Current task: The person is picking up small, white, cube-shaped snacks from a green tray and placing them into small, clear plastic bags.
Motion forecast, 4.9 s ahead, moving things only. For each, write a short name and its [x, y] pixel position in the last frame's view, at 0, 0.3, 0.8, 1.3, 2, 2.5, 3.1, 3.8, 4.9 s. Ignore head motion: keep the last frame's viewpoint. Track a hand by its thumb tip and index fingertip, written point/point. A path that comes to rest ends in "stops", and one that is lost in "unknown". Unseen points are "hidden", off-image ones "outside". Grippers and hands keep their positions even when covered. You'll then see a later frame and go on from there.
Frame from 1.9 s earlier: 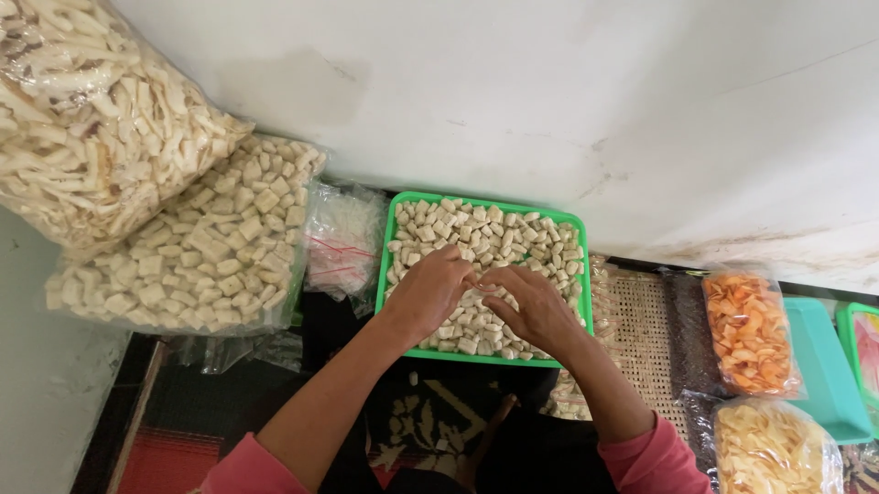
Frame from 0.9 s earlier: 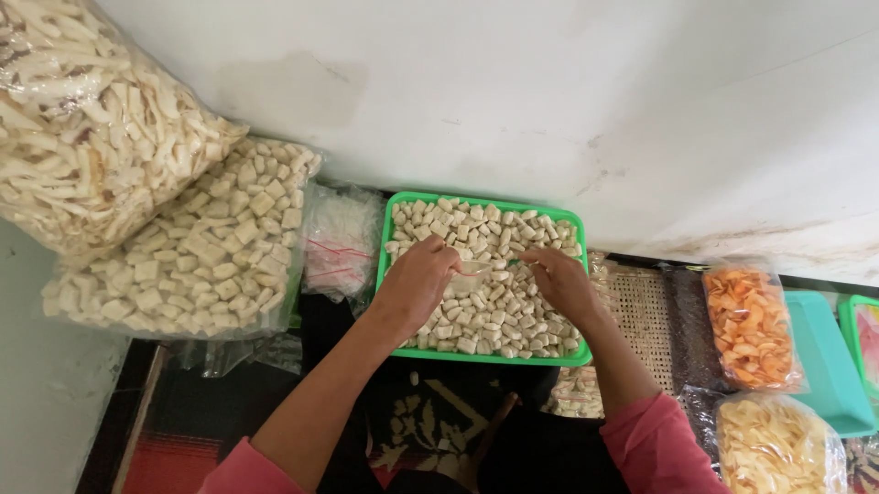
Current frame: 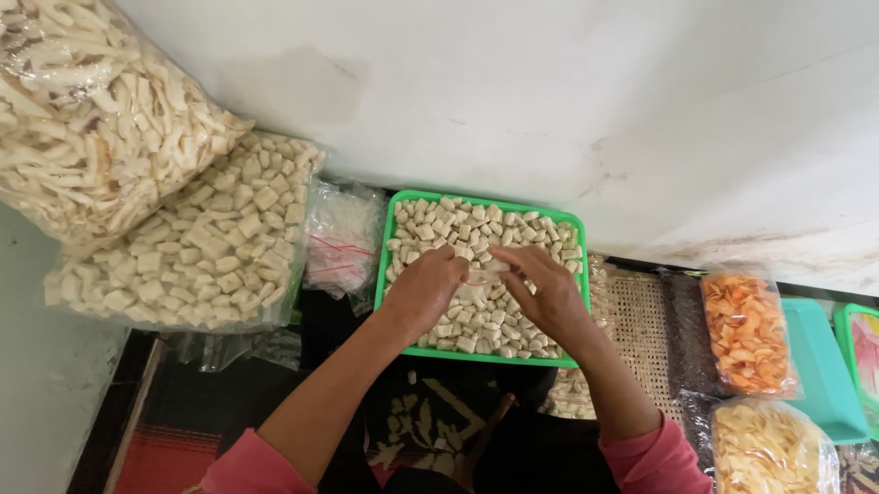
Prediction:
small clear zip bag: [478, 285] [479, 292] [481, 292] [480, 298] [470, 270] [471, 275] [473, 285] [486, 296] [486, 302]
left hand: [458, 277]/[458, 279] [463, 282]/[466, 281] [472, 283]/[467, 282] [473, 286]/[467, 288] [454, 269]/[451, 270] [453, 273]/[452, 273] [455, 279]/[454, 279] [467, 286]/[470, 284] [481, 297]/[476, 292]
right hand: [503, 272]/[493, 252] [494, 284]/[490, 277] [503, 292]/[494, 279] [500, 296]/[498, 295] [513, 316]/[504, 289] [504, 301]/[496, 285] [515, 272]/[512, 261] [502, 279]/[499, 272] [504, 308]/[492, 302]

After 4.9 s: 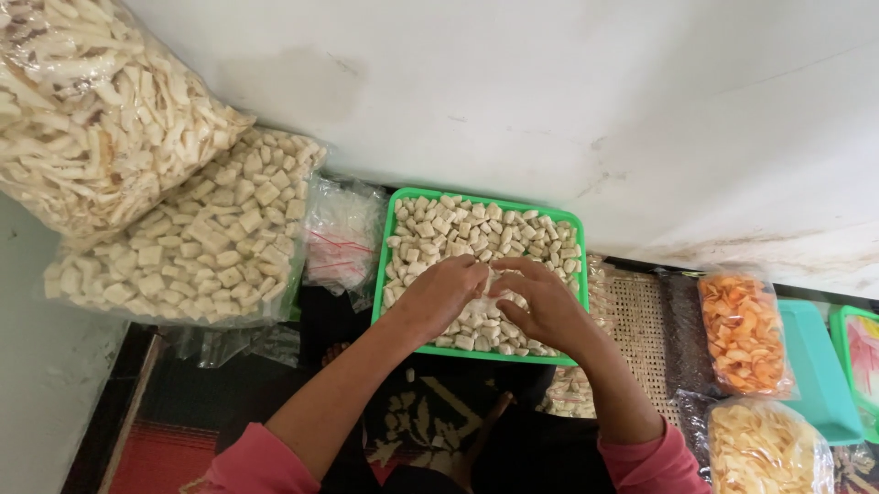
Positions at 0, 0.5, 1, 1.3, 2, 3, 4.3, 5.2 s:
small clear zip bag: [485, 299] [486, 303] [477, 281] [479, 280] [484, 286] [485, 304] [482, 288] [480, 302]
left hand: [479, 294]/[474, 290] [483, 295]/[477, 289] [464, 274]/[457, 275] [465, 274]/[458, 275] [469, 277]/[465, 279] [482, 301]/[486, 288] [470, 283]/[463, 281] [472, 285]/[472, 280]
right hand: [502, 305]/[491, 299] [512, 299]/[483, 296] [546, 293]/[530, 281] [534, 292]/[527, 286] [510, 271]/[518, 261] [485, 320]/[493, 304] [542, 285]/[536, 277] [495, 286]/[485, 271]

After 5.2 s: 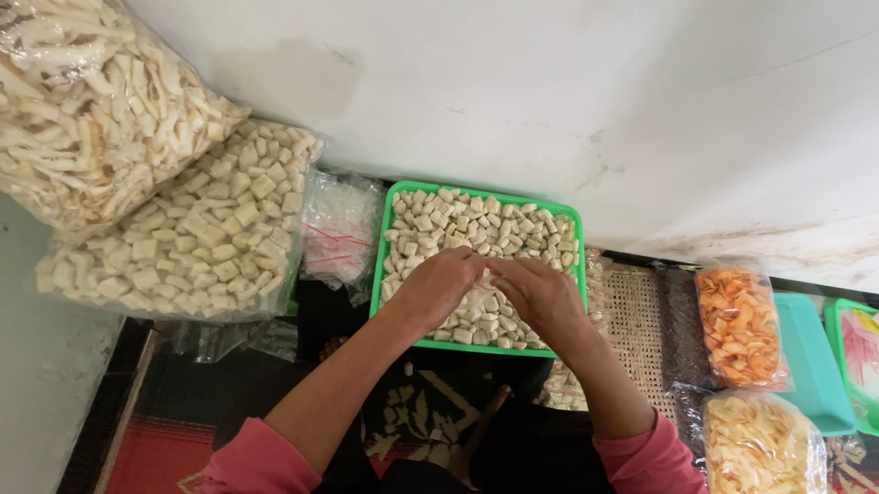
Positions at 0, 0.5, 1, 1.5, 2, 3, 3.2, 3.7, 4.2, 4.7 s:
right hand: [496, 281]/[486, 265] [495, 299]/[496, 282] [528, 272]/[504, 254] [550, 300]/[543, 289] [538, 279]/[533, 271] [505, 300]/[501, 280] [534, 266]/[524, 253] [556, 279]/[547, 269] [541, 281]/[544, 272] [535, 264]/[539, 255]

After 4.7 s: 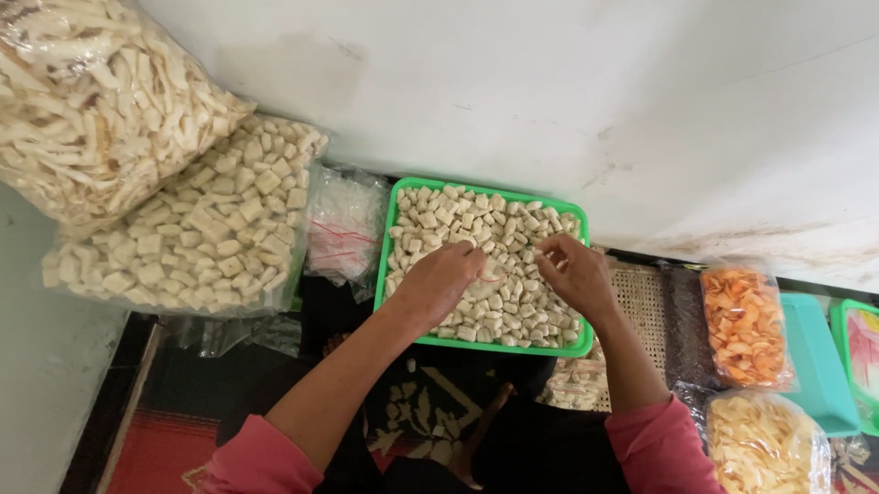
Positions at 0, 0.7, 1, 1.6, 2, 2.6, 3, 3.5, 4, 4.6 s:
left hand: [470, 272]/[470, 275] [465, 277]/[476, 279] [469, 279]/[474, 278] [477, 265]/[470, 267] [477, 261]/[470, 265] [484, 266]/[483, 267] [485, 278]/[486, 277] [484, 281]/[481, 278] [488, 283]/[481, 278] [475, 257]/[468, 256]
right hand: [537, 262]/[541, 253] [512, 272]/[499, 269] [522, 272]/[502, 279] [548, 258]/[535, 243] [540, 255]/[537, 246] [522, 267]/[517, 255] [513, 278]/[511, 274] [509, 277]/[512, 269] [500, 279]/[503, 271] [543, 270]/[536, 266]

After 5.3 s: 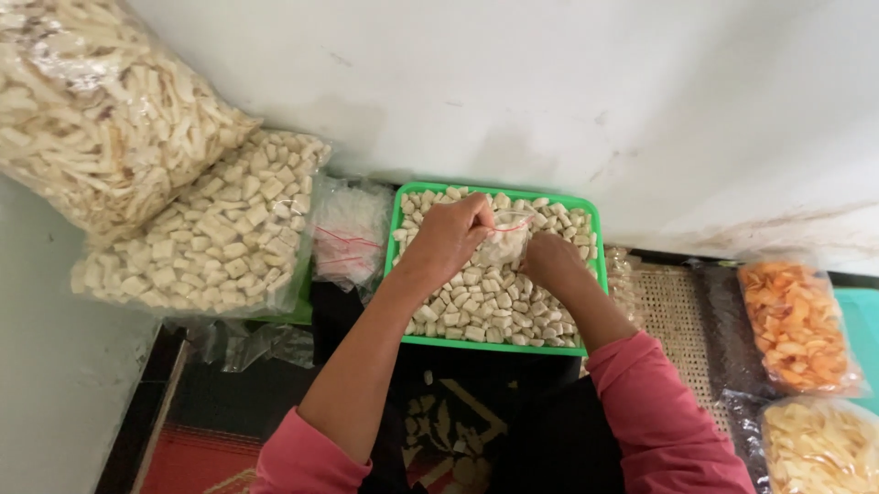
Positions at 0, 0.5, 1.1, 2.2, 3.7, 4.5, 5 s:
small clear zip bag: [504, 240] [522, 247] [473, 243] [485, 257] [541, 321] [659, 375] [637, 387]
left hand: [489, 235]/[489, 233] [492, 245]/[496, 241] [469, 247]/[465, 246] [478, 251]/[470, 256] [525, 303]/[518, 305] [494, 288]/[496, 278] [474, 287]/[475, 281]
right hand: [525, 267]/[534, 260] [531, 279]/[531, 274] [528, 276]/[526, 273] [506, 249]/[506, 247] [552, 315]/[546, 309] [677, 378]/[670, 373] [661, 398]/[657, 399]

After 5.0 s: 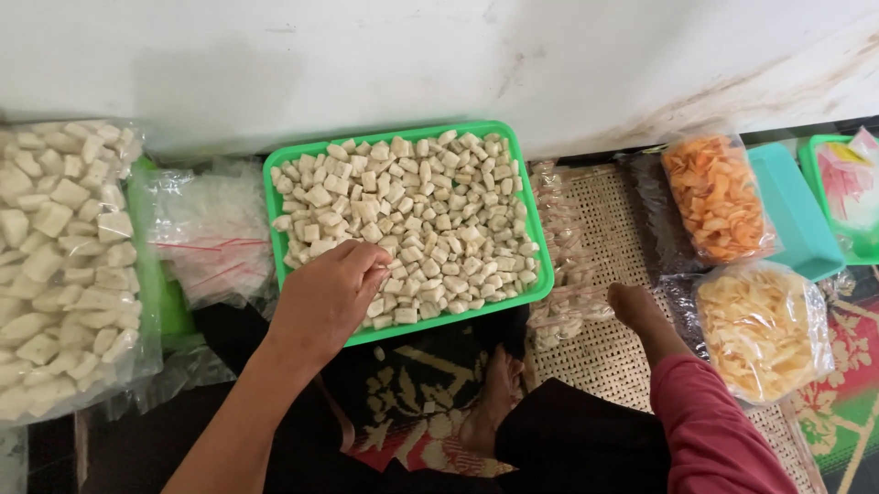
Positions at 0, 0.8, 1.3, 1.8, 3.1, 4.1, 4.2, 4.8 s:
small clear zip bag: [588, 306] [572, 339] [572, 339] [572, 339] [572, 339] hidden hidden hidden
small clear zip bag: hidden hidden hidden hidden [244, 249] [379, 260] [381, 258] [370, 257]
left hand: [382, 274]/[383, 266] [350, 286]/[363, 278] [231, 237]/[230, 220] [226, 245]/[227, 227] [241, 258]/[241, 245] [394, 279]/[395, 247] [386, 262]/[393, 253] [371, 256]/[348, 258]
right hand: [612, 300]/[609, 300] [662, 158]/[657, 158] [605, 151]/[594, 127] [568, 203]/[552, 180] [574, 209]/[561, 184] [405, 248]/[403, 248] [403, 251]/[399, 251] [397, 259]/[380, 251]

